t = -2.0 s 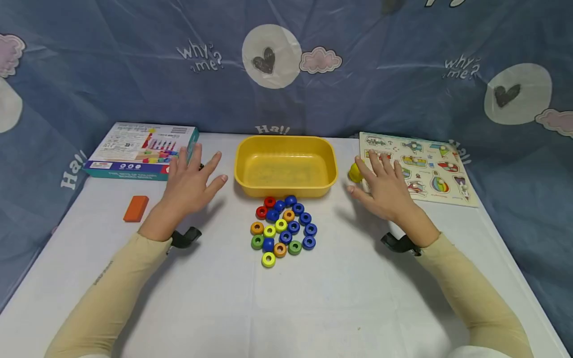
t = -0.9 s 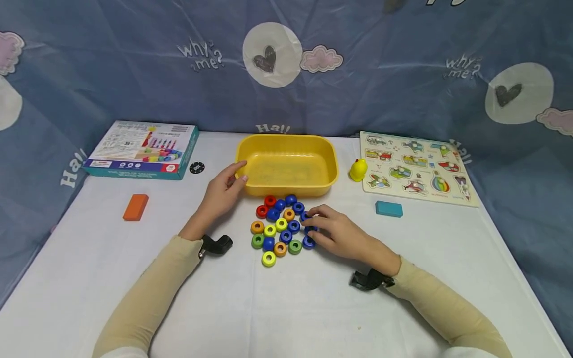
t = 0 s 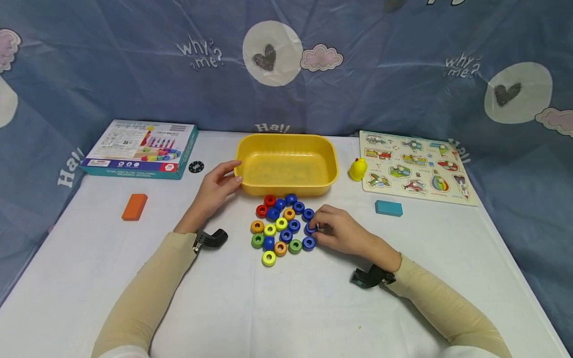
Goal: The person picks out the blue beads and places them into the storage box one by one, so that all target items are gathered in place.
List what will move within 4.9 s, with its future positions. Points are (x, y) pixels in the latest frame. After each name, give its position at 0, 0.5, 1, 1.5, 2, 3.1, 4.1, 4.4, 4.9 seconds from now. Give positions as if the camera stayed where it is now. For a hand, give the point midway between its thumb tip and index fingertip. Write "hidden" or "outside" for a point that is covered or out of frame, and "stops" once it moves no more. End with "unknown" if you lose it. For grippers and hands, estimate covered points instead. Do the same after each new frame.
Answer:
blue bead: (311, 229) (312, 228) (288, 174) (254, 175) (253, 177) (252, 184) stops
blue bead: (308, 215) (308, 215) (308, 215) (308, 215) (308, 215) (308, 215) (310, 219) (311, 219) (286, 177)
right hand: (306, 233) (309, 230) (280, 176) (246, 175) (246, 176) (266, 173) (305, 223) (306, 222) (279, 181)

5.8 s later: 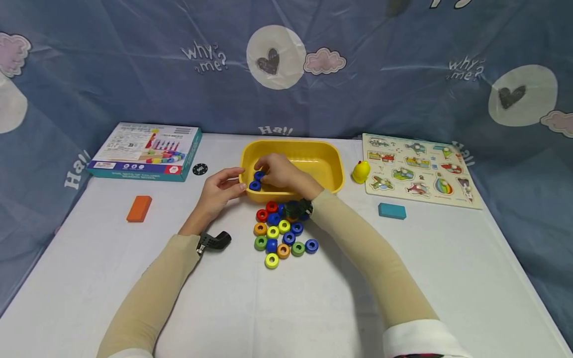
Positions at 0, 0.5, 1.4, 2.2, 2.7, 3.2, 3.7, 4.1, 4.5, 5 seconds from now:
blue bead: (312, 246) (312, 246) (312, 246) (312, 234) (282, 179) (264, 182) stops
right hand: (252, 175) (276, 186) (304, 249) (305, 237) (273, 183) (257, 183) (258, 181) (281, 183) (299, 220) (294, 233)

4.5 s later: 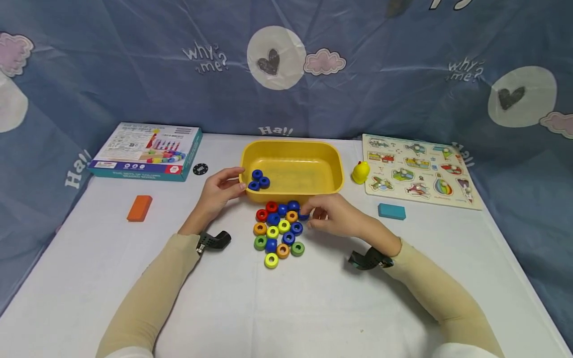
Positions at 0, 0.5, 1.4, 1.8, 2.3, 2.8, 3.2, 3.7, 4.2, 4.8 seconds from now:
blue bead: (296, 228) (296, 229) (301, 229) (301, 229) (297, 213) (276, 184) stops
right hand: (299, 220) (294, 233) (299, 232) (293, 232) (290, 217) (268, 187) (269, 187) (277, 175) (294, 204) (296, 223)

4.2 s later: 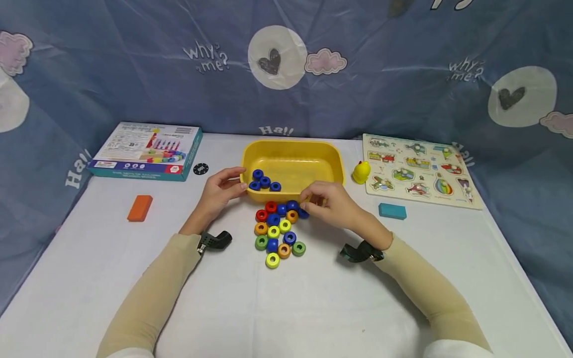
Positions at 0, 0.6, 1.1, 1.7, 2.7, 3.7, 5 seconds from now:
blue bead: (304, 214) (306, 218) (304, 218) (283, 174) (276, 178) stops
right hand: (296, 204) (297, 223) (296, 221) (277, 176) (276, 173) (285, 215) (282, 203)

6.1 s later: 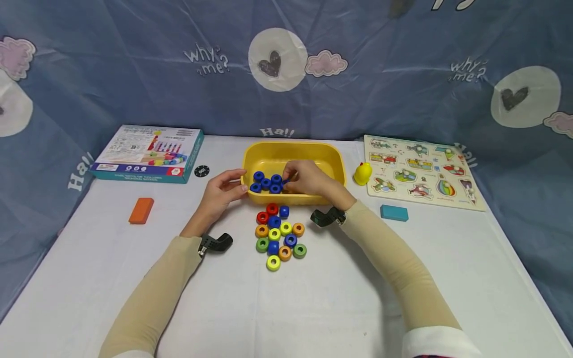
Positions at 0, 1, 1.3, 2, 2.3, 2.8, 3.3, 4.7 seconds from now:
blue bead: (284, 212) (291, 216) (292, 216) (295, 172) (297, 185) stops
blue bead: (274, 222) (274, 222) (274, 222) (274, 222) (274, 222) (274, 222) (274, 222) (282, 186)
right hand: (278, 182) (282, 218) (281, 218) (286, 176) (291, 188) (292, 189) (288, 184) (272, 186)

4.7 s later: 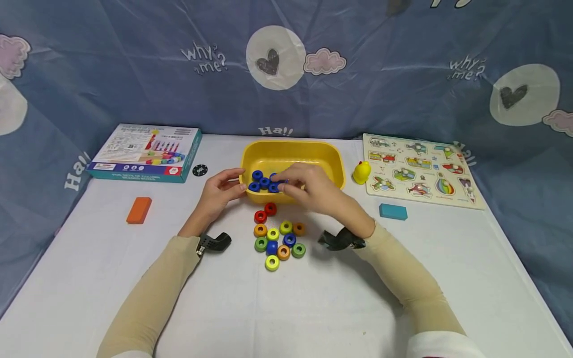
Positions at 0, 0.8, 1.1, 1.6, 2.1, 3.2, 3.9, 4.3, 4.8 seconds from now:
blue bead: (280, 185) (302, 179) stops
blue bead: (272, 248) (272, 248) (272, 248) (272, 248) (272, 247) (278, 223) (309, 184) (307, 185) hidden
right hand: (270, 185) (297, 180) (298, 181) (284, 183) (261, 247) (271, 226) (302, 187) (304, 187) (294, 182)

